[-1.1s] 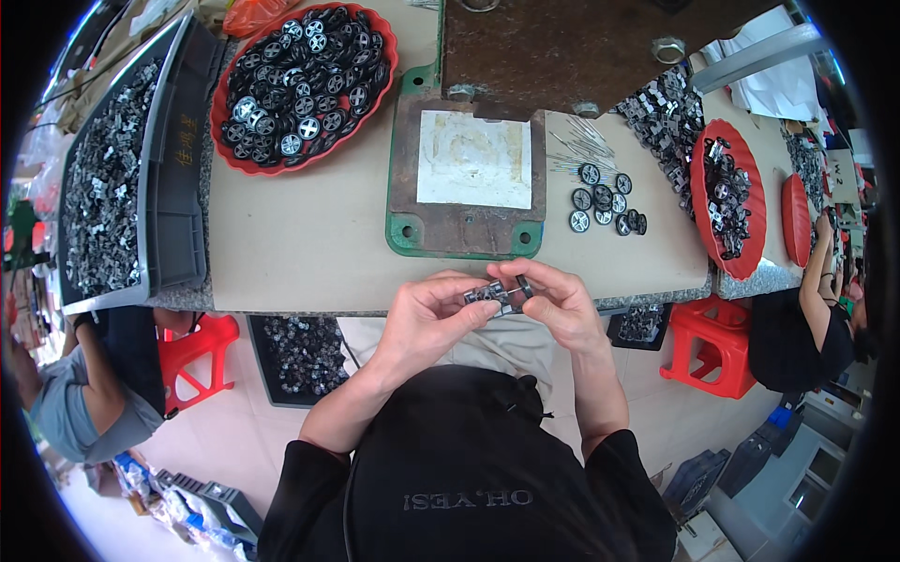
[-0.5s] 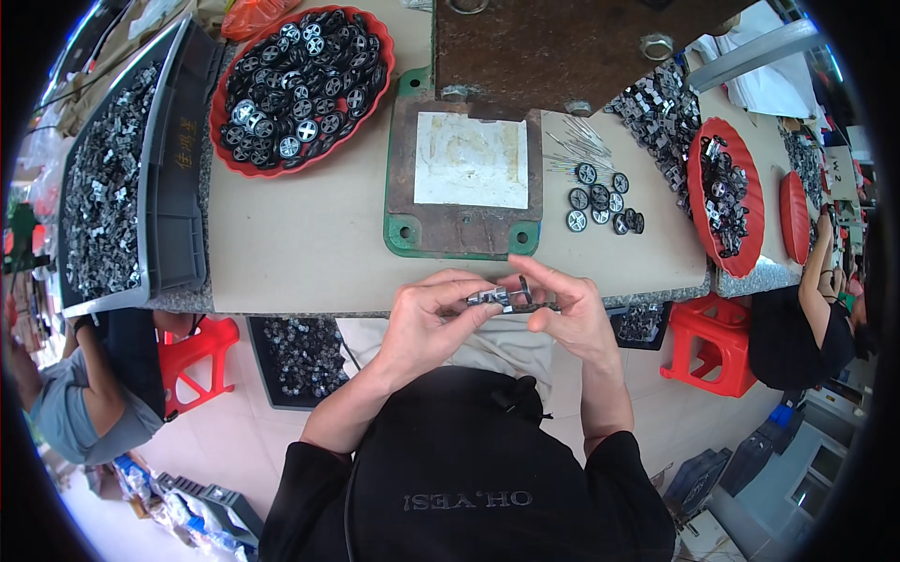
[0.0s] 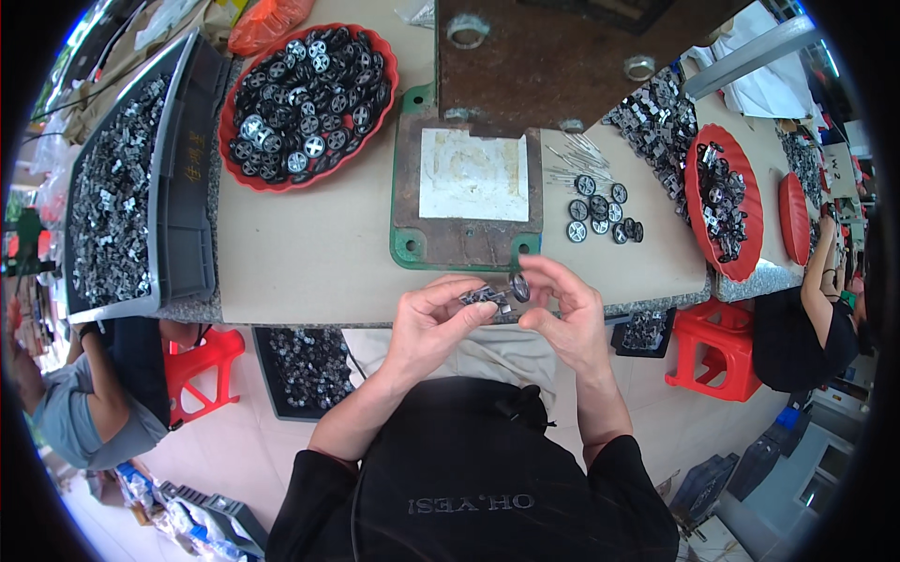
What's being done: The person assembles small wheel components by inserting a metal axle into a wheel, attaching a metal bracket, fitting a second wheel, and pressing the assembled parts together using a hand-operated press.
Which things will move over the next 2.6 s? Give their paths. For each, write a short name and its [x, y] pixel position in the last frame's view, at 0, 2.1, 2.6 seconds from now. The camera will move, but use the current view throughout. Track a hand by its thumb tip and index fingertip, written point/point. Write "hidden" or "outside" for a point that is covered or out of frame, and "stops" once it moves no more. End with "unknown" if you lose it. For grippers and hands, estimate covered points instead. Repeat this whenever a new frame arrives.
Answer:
metal bracket with axle and wheel: [485, 298] [465, 170] [470, 161]
black spoked wheel: [519, 287] [478, 160] [479, 151]
left hand: [488, 311]/[492, 288] [474, 182]/[456, 163] [482, 174]/[466, 150]

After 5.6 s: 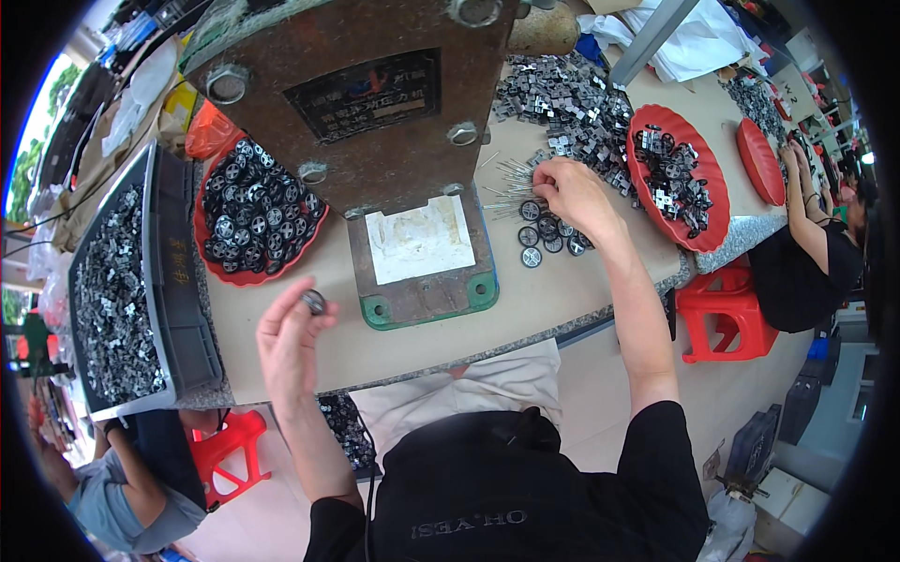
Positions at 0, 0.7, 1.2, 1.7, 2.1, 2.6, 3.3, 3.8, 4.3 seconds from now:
black spoked wheel: [314, 302] [431, 326] [433, 333] [445, 332] [447, 330] [453, 335] [453, 330] [457, 337] [440, 337]
thin metal axle: hidden [460, 319] [461, 330] [469, 332] [470, 331] [477, 336] [482, 329] [477, 334] [462, 335]
left hand: [298, 301]/[302, 278] [426, 333]/[428, 306] [435, 334]/[440, 314] [428, 325]/[445, 309] [432, 325]/[446, 307] [447, 347]/[447, 310] [457, 346]/[450, 310] [466, 358]/[457, 319] [444, 346]/[440, 318]
right hand: [543, 187]/[545, 182] [495, 319]/[493, 317] [464, 338]/[454, 327] [467, 336]/[459, 326] [466, 336]/[459, 326] [476, 338]/[472, 330] [480, 338]/[483, 321] [489, 333]/[494, 329] [551, 182]/[556, 167]

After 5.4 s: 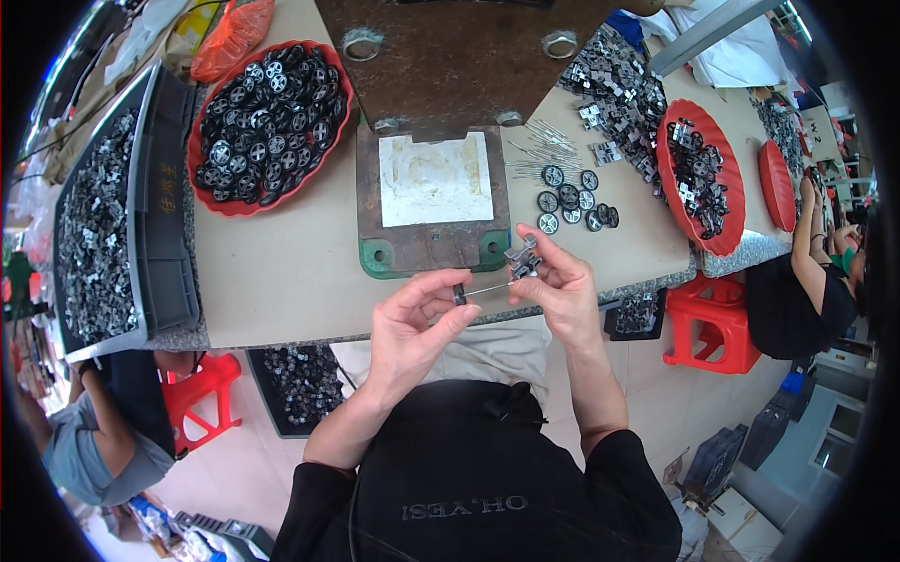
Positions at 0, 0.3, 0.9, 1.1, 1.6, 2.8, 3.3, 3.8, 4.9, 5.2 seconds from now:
black spoked wheel: [460, 295] [460, 296] [448, 300] [438, 293] [444, 299] [455, 319] [461, 307] [456, 299] [444, 300] [443, 298]
thin metal axle: [487, 289] [487, 290] [475, 291] [466, 291] [469, 291] [478, 303] [480, 301] [478, 296] hidden hidden
small metal bracket: [523, 259] [523, 263] [511, 268] [505, 274] [509, 276] [512, 272] [499, 290] [486, 287] [467, 298] [467, 295]
black spoked wheel: [548, 223] [548, 223] [548, 223] [548, 223] [548, 223] [548, 223] [548, 223] [548, 223] [535, 249] [503, 297]
left hand: [470, 312]/[465, 272] [469, 312]/[462, 274] [457, 315]/[451, 282] [446, 310]/[439, 274] [454, 311]/[447, 274] [460, 321]/[452, 285] [467, 321]/[460, 283] [464, 315]/[457, 273] [456, 300]/[468, 291] [460, 300]/[463, 281]
right hand: [513, 284]/[518, 226] [509, 288]/[517, 228] [501, 287]/[508, 239] [493, 292]/[493, 261] [492, 295]/[486, 283] [502, 292]/[490, 279] [506, 294]/[493, 279] [482, 303]/[472, 288] [534, 254]/[538, 240] [502, 299]/[506, 285]

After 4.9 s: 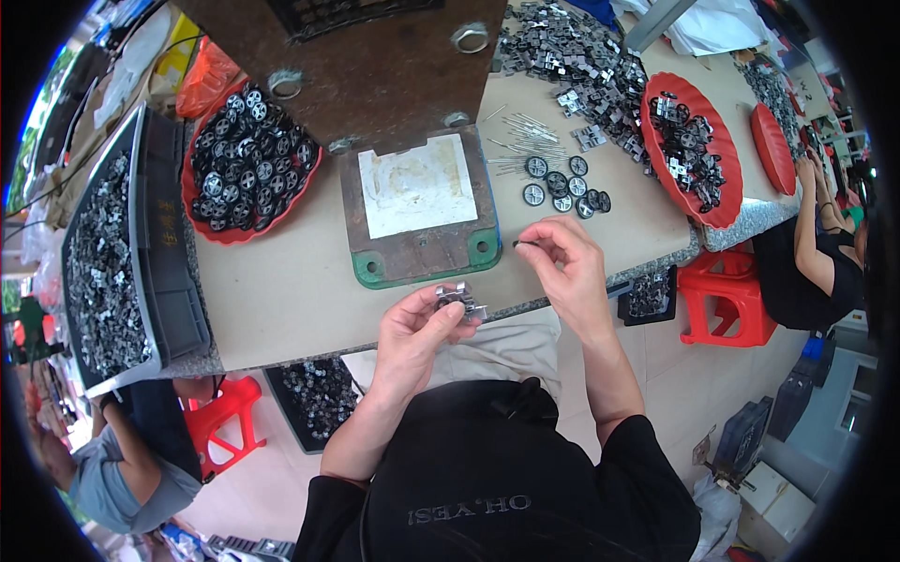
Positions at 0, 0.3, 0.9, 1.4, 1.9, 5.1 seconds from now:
small metal bracket: [461, 301] [461, 298] [458, 297] [460, 296] [458, 295] [405, 176]
black spoked wheel: [525, 244] [494, 297] [492, 299] [492, 297] [493, 298] [418, 166]
left hand: [451, 304]/[462, 294] [455, 304]/[457, 285] [455, 306]/[453, 282] [460, 309]/[454, 282] [460, 308]/[455, 283] [418, 183]/[404, 170]
right hand: [526, 250]/[528, 235] [496, 298]/[498, 284] [492, 322]/[482, 281] stops

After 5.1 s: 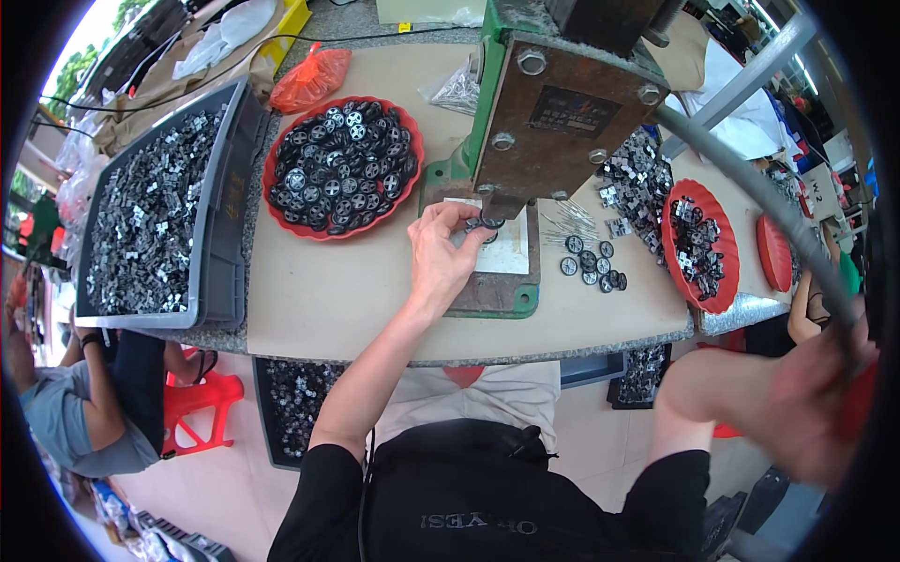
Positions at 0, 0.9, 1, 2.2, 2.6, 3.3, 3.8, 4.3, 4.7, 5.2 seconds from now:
steel press lever: [771, 201] [677, 71] [666, 60] hidden hidden hidden hidden hidden hidden hidden
black spoked wheel: hidden [485, 240] [493, 266] hidden hidden hidden hidden hidden hidden hidden
small metal bracket: [478, 225] [483, 223] [490, 247] hidden hidden hidden hidden hidden hidden hidden
black spoked wheel: [492, 219] [473, 213] [477, 237] hidden hidden hidden hidden hidden hidden hidden
black spoked wheel: hidden hidden hidden hidden [446, 316] [474, 325] [480, 326] [474, 329] [469, 331] [478, 336]
left hand: [488, 234]/[478, 220] [482, 234]/[472, 218] [485, 256]/[479, 236] [341, 203]/[339, 187] [431, 312]/[441, 298] [471, 336]/[472, 297] [483, 340]/[485, 305] [484, 347]/[494, 324] [465, 335]/[471, 313] [479, 343]/[482, 319]

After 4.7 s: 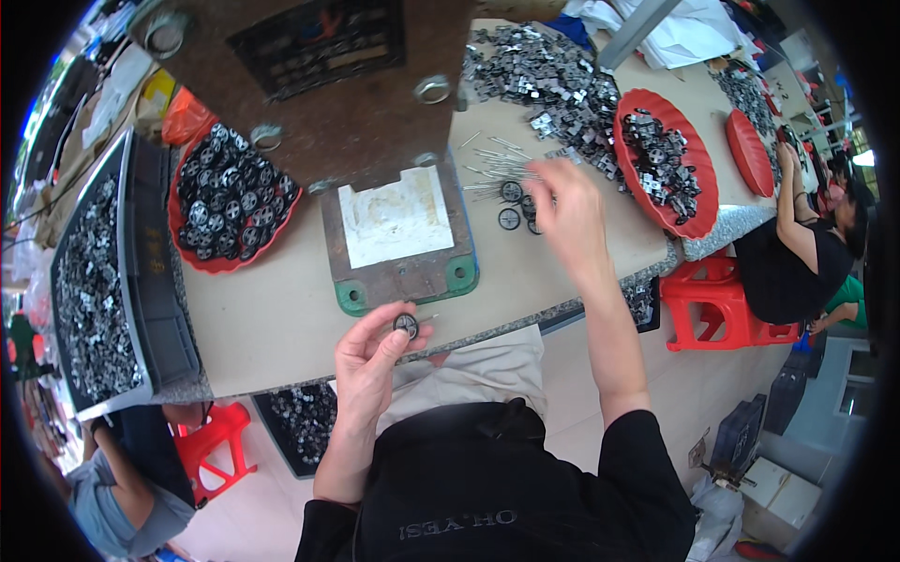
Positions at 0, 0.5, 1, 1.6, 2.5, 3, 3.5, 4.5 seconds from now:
black spoked wheel: [406, 326] [419, 328] [427, 329] [437, 329] [430, 338] [426, 339] [439, 333] [442, 337]
thin metal axle: [427, 319] [441, 322] [450, 323] [466, 326] [453, 326] [450, 330] stops
small metal bracket: [564, 156] [578, 168] [563, 178] [501, 306] [485, 322] [484, 330] [489, 320] [474, 331]
left hand: [402, 332]/[404, 305] [420, 337]/[419, 307] [429, 339]/[430, 308] [441, 344]/[436, 307] [440, 352]/[433, 317] [439, 351]/[428, 317] [451, 350]/[443, 317] [449, 346]/[441, 314]
right hand: [532, 188]/[536, 172] [569, 177]/[576, 164] [566, 184]/[563, 162] [505, 326]/[492, 279] [499, 330]/[472, 298] [493, 341]/[463, 302] [480, 336]/[461, 284] [471, 337]/[463, 321]

